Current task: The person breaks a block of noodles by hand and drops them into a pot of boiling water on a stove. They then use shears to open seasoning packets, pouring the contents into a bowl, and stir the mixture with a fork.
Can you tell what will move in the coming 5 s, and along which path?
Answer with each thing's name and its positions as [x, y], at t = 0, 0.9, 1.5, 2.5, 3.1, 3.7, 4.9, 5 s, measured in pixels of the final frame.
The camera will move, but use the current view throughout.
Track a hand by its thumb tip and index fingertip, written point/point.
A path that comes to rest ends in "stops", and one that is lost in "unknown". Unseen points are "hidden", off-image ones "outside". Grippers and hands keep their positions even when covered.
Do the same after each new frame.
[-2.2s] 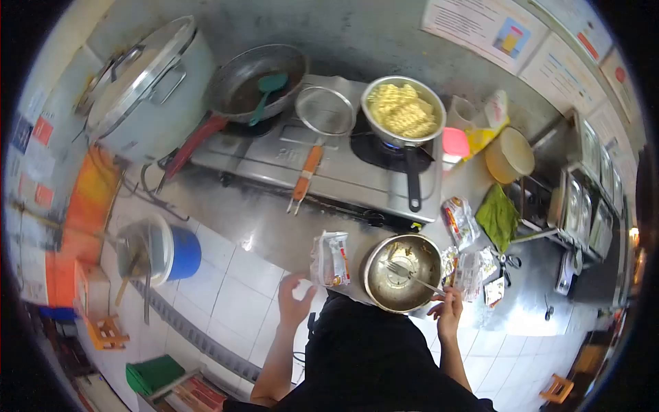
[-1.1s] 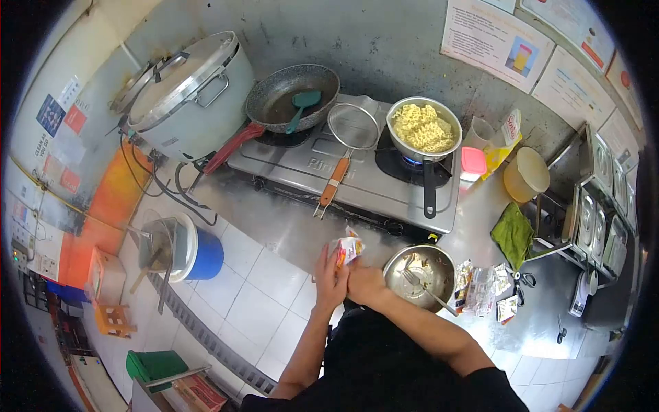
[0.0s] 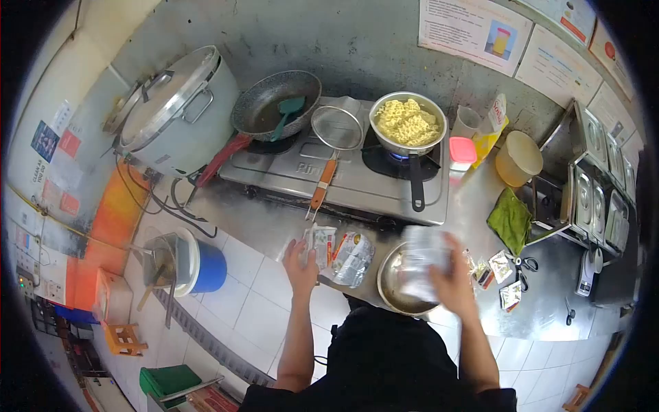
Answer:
small black-handled scissors: [569, 313] [569, 313] [569, 313] [547, 318] [454, 292] [487, 269] [518, 304] [521, 306]
white printed noodle wrapper: [423, 264] [324, 254] stops
clear sauce and oil sachet: [462, 291] [462, 291] [462, 287] [471, 328] [432, 342] [434, 333] [484, 319] [490, 320]
clear sauce and oil sachet: [483, 275] [483, 275] [483, 275] [483, 275] [483, 275] hidden [501, 309] [501, 307]
left hand: [313, 253]/[305, 242] [324, 258]/[318, 243] [478, 328]/[481, 302] [483, 330]/[486, 325] [434, 341]/[434, 336] [436, 332]/[436, 328] [496, 308]/[497, 303] [504, 320]/[506, 306]
right hand: [435, 266]/[445, 235] [527, 278]/[530, 264] [569, 305]/[574, 296] [545, 327]/[546, 312] [450, 306]/[455, 292] [488, 281]/[490, 266] [512, 317]/[519, 305] [512, 318]/[521, 304]

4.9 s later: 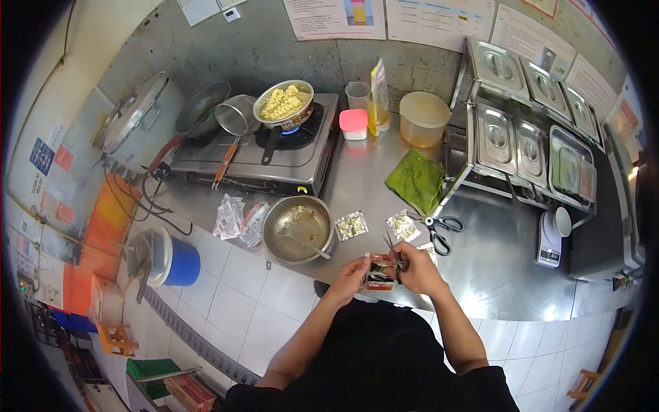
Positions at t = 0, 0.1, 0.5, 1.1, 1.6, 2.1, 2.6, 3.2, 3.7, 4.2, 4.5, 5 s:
small black-handled scissors: [395, 257] [399, 260] [422, 261] [414, 275] [423, 268] [440, 258] [438, 259] [443, 255] [438, 257] [434, 258] [454, 235] [479, 215]
clear sauce and oil sachet: [378, 281] [381, 282] [387, 278] [383, 277] [389, 288] [378, 287] [392, 266] [394, 259] [388, 258] [385, 256] [393, 231] [406, 210]
clear sauce and oil sachet: [381, 265] [384, 264] [392, 268] [385, 273] [396, 276] [407, 259] [392, 264] [394, 258] [389, 257] [385, 255] [393, 230] [407, 209]
left hand: [367, 261]/[375, 258] [381, 277]/[385, 261] [385, 275]/[384, 264] [379, 252]/[380, 259] [387, 279]/[393, 269] [363, 295]/[376, 285] [389, 262]/[389, 255] [391, 261]/[394, 246] [382, 248]/[388, 238] [382, 244]/[385, 237] [391, 216]/[394, 208] [402, 197]/[408, 184]
right hand: [387, 272]/[395, 258] [387, 273]/[398, 257] [397, 269]/[409, 260] [392, 272]/[402, 267] [405, 274]/[412, 266] [418, 260]/[428, 254] [412, 266]/[418, 256] [414, 259]/[424, 249] [408, 262]/[418, 253] [405, 261]/[413, 256] [419, 239]/[427, 232] [436, 218]/[445, 212]

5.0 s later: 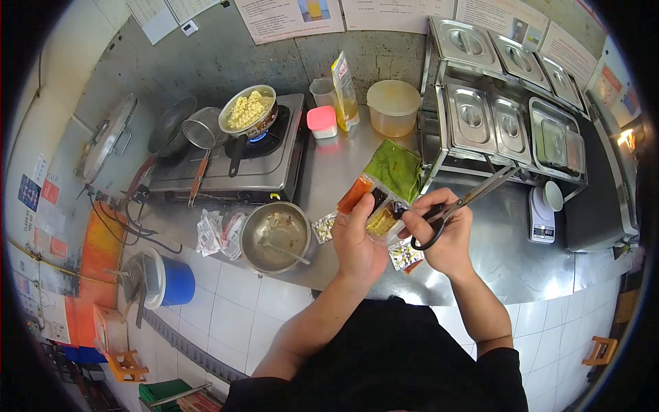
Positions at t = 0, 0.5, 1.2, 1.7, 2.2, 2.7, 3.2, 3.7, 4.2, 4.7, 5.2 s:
small black-handled scissors: [455, 206] [458, 205] [430, 228] [424, 222] [422, 218] [418, 220] [416, 219] [410, 213] [391, 200] [371, 191] [366, 193]
clear sauce and oil sachet: [375, 208] [376, 206] [360, 202] [362, 205] [361, 202] [365, 207] [370, 210] [369, 209] [357, 202] stops
clear sauce and oil sachet: [375, 207] [376, 205] [360, 202] [362, 205] [361, 202] [365, 207] [370, 210] [369, 209] [357, 202] stops
left hand: [363, 196]/[370, 182] [365, 193]/[371, 180] [348, 193]/[348, 175] [350, 194]/[354, 176] [350, 192]/[351, 173] [356, 197]/[357, 178] [363, 203]/[367, 182] [363, 199]/[366, 179] [342, 189]/[351, 172] [336, 188]/[348, 166] [339, 192]/[353, 171]
right hand: [405, 215]/[415, 207] [409, 214]/[421, 203] [431, 267]/[437, 225] [434, 264]/[439, 227] [437, 263]/[446, 231] [433, 267]/[447, 235] [428, 267]/[449, 233] [421, 262]/[441, 229] [406, 250]/[428, 211] [393, 241]/[409, 198] [389, 240]/[401, 196]

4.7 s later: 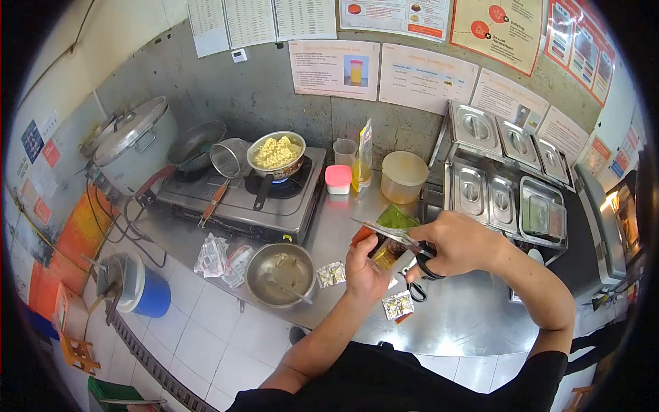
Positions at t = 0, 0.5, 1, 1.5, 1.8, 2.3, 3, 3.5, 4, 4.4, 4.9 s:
small black-handled scissors: [404, 240] [402, 241] [401, 235] [368, 290] [352, 304] [358, 302] stops
clear sauce and oil sachet: [380, 247] [381, 249] [377, 253] [281, 273] [256, 269] [287, 264] [286, 263] [286, 262] [285, 261] stops
clear sauce and oil sachet: [380, 247] [381, 249] [377, 253] [281, 273] [256, 269] [287, 264] [286, 263] [286, 262] [285, 261] stops
left hand: [370, 237]/[380, 221] [371, 240]/[383, 225] [368, 246]/[378, 233] [272, 269]/[274, 265] [251, 260]/[254, 255] [288, 270]/[291, 264] [289, 261]/[292, 260] [289, 261]/[289, 256] [287, 260]/[287, 254] [285, 250]/[288, 250] [285, 248]/[287, 248]
right hand: [414, 278]/[425, 250] [412, 276]/[421, 247] [407, 272]/[417, 242] [370, 303]/[374, 291] [363, 313]/[361, 293] [286, 260]/[293, 253] [292, 259]/[295, 258] stops

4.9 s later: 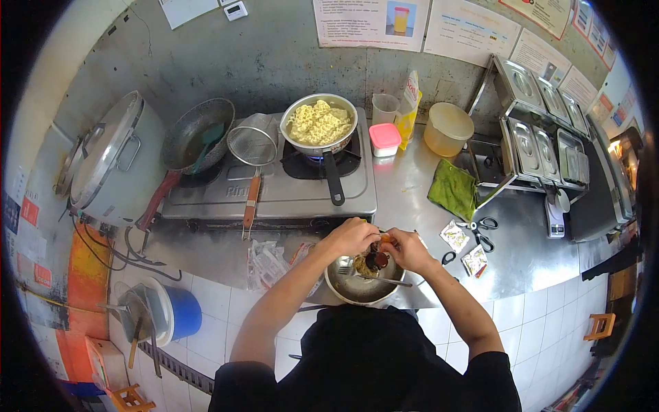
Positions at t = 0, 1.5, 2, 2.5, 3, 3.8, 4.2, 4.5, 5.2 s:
white printed noodle wrapper: [267, 264] [267, 264] [267, 264] [267, 264] [272, 266] [272, 259] [265, 260] [258, 254] [227, 253]
clear sauce and oil sachet: [377, 248] [373, 248] [375, 248] [383, 254] [326, 244] [285, 263] [265, 272] [251, 268] hidden
clear sauce and oil sachet: [377, 248] [373, 248] [375, 248] [383, 254] [326, 244] [285, 263] [265, 272] [251, 268] hidden
left hand: [377, 238]/[376, 236] [372, 244]/[370, 242] [368, 245]/[366, 241] [319, 244]/[315, 232] [294, 285]/[264, 275] [287, 280]/[282, 277] [283, 281]/[279, 278] [250, 273]/[245, 272] [218, 269]/[212, 263]
right hand: [385, 245]/[386, 240] [380, 243]/[382, 239] [380, 239]/[380, 237] [383, 249]/[385, 247] [332, 240]/[333, 240] [278, 249]/[284, 252] [265, 265]/[272, 263] [254, 257]/[257, 247] [420, 244]/[425, 225]

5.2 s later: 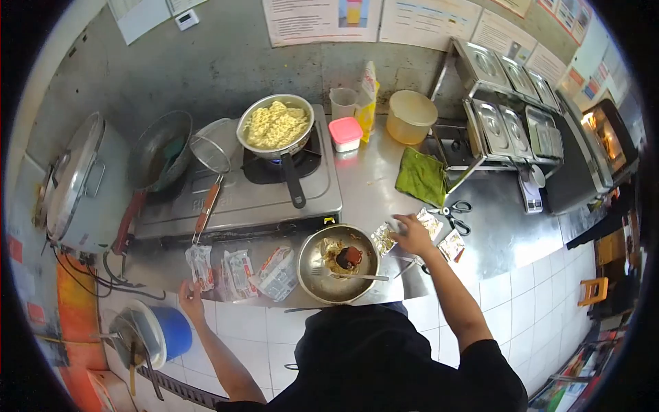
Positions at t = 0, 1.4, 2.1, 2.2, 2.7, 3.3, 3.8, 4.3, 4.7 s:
foil seasoning packet: [384, 238] [444, 233] [460, 258] [460, 255] [469, 251] [470, 264] [439, 276] [441, 266] [459, 269]
foil seasoning packet: [429, 224] [476, 251] [465, 260] [464, 255] [471, 251] [471, 264] [443, 275] [444, 265] [460, 269]
foil seasoning packet: [451, 245] [451, 245] [451, 245] [451, 245] [451, 245] [451, 245] [450, 248] [485, 274] [476, 261]
left hand: [195, 285]/[189, 279] [460, 227]/[455, 229] [478, 247]/[475, 245] [479, 245]/[476, 244] [486, 241]/[482, 236] [493, 246]/[490, 242] [461, 266]/[458, 267] [462, 249]/[459, 250] [473, 249]/[469, 250]
right hand: [392, 236]/[395, 216] [494, 240]/[492, 240] [494, 246]/[493, 242] [492, 243]/[491, 241] [496, 234]/[494, 233] [493, 244]/[490, 243] [461, 239]/[459, 231] [496, 257]/[496, 254] [489, 242]/[487, 240]

